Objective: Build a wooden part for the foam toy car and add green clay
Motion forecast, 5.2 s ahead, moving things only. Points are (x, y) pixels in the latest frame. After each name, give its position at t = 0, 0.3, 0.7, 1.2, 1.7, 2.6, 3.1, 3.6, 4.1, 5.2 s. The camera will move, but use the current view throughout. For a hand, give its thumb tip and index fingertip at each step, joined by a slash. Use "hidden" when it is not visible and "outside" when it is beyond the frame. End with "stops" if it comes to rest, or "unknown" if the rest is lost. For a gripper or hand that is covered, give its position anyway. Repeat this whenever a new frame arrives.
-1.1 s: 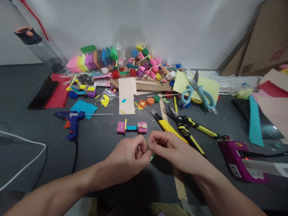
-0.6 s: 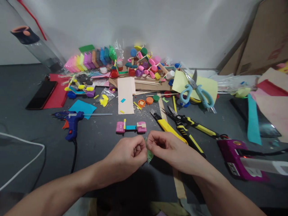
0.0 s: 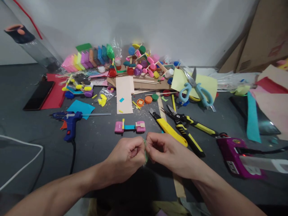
plastic bag of light green clay: (146, 155) (146, 150) (146, 148) (149, 150) (148, 146) (157, 132) (156, 133) (155, 135) (157, 140) (155, 139)
left hand: (142, 150)/(137, 155) (140, 148)/(135, 154) (140, 149)/(136, 156) (142, 149)/(143, 153) (133, 139)/(132, 143) (136, 140)/(144, 142) (144, 146)/(147, 144) (140, 138)/(145, 128) (145, 146)/(148, 132) (148, 146)/(149, 134)
right hand: (147, 150)/(152, 154) (153, 151)/(158, 153) (149, 146)/(154, 150) (158, 156)/(164, 161) (153, 140)/(147, 125) (161, 126)/(154, 122) (162, 125)/(155, 122) (159, 131)/(153, 128) (160, 135)/(152, 129) (160, 129)/(153, 127)

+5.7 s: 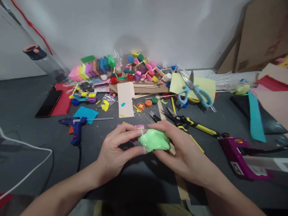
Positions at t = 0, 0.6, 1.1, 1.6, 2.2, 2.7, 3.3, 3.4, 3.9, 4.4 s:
plastic bag of light green clay: (154, 141) (155, 142) (154, 142) (152, 146) (152, 140) (148, 139) (153, 142) (155, 140) (152, 140) (156, 142)
left hand: (148, 148)/(150, 133) (148, 148)/(150, 134) (145, 148)/(148, 136) (147, 152)/(148, 139) (141, 143)/(143, 135) (146, 147)/(148, 132) (141, 147)/(144, 143) (141, 145)/(141, 142) (148, 148)/(149, 143) (142, 151)/(140, 149)
right hand: (154, 145)/(146, 131) (153, 143)/(149, 137) (155, 147)/(144, 133) (154, 151)/(142, 130) (153, 145)/(147, 132) (150, 143)/(144, 123) (153, 143)/(148, 132) (155, 140)/(149, 130) (151, 140)/(145, 129) (156, 140)/(149, 130)

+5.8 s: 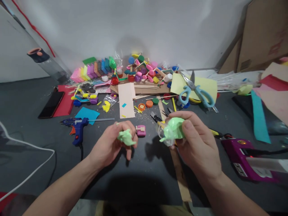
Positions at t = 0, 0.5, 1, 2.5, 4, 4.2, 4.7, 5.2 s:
plastic bag of light green clay: (172, 130) (161, 140) (157, 144) (153, 142) (152, 167) (156, 162) (155, 166) (150, 155)
small piece of light green clay: (126, 138) (131, 164) (129, 163) (128, 151) (126, 151) (124, 150) (128, 150) (123, 146)
left hand: (125, 125)/(134, 142) (150, 150)/(148, 149) (151, 151)/(143, 154) (146, 148)/(137, 155) (146, 157)/(141, 160) (142, 157)/(139, 157) (144, 154)/(143, 157) (139, 147)/(137, 151)
right hand: (181, 118)/(170, 117) (165, 132)/(158, 125) (161, 138)/(152, 130) (147, 143)/(145, 137) (146, 148)/(150, 157) (152, 141)/(156, 151) (147, 150)/(148, 156) (155, 140)/(158, 149)

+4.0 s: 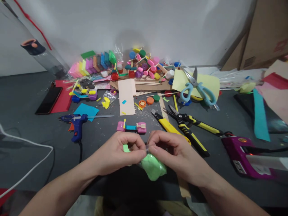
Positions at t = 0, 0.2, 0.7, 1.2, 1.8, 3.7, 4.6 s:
plastic bag of light green clay: (153, 165) (157, 159) (156, 164) (151, 152) (154, 160) (101, 91) (101, 91)
small piece of light green clay: (126, 148) (124, 147) (129, 147) (124, 143) (130, 150) (154, 185) (152, 144)
left hand: (148, 154)/(142, 158) (143, 154)/(140, 155) (145, 151)/(144, 155) (141, 144)/(138, 149) (146, 154)/(145, 157) (140, 125)/(163, 108) (111, 89)/(164, 60)
right hand: (148, 146)/(151, 154) (154, 138)/(158, 149) (148, 147)/(150, 154) (157, 138)/(160, 146) (149, 150)/(154, 158) (146, 210)/(134, 138) unknown

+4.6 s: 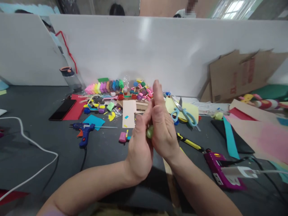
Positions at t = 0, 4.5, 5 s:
left hand: (133, 106)/(156, 97) (139, 103)/(157, 100) (134, 102)/(152, 94)
right hand: (151, 114)/(149, 84) (146, 102)/(143, 85) (147, 103)/(144, 83)

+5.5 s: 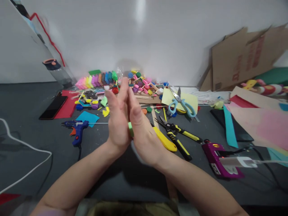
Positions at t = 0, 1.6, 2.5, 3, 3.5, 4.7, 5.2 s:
small piece of light green clay: (130, 128) (150, 123) (156, 127) (172, 130) (159, 133) (109, 117) (119, 123)
yellow utility knife: (164, 139) (164, 139) (164, 139) (164, 139) hidden (156, 131) (163, 128)
left hand: (112, 93)/(143, 78) (141, 99)/(162, 94) (147, 105)/(165, 99) (175, 122)/(181, 132) (160, 126)/(165, 132) (111, 116)/(115, 111) (121, 122)/(127, 117)

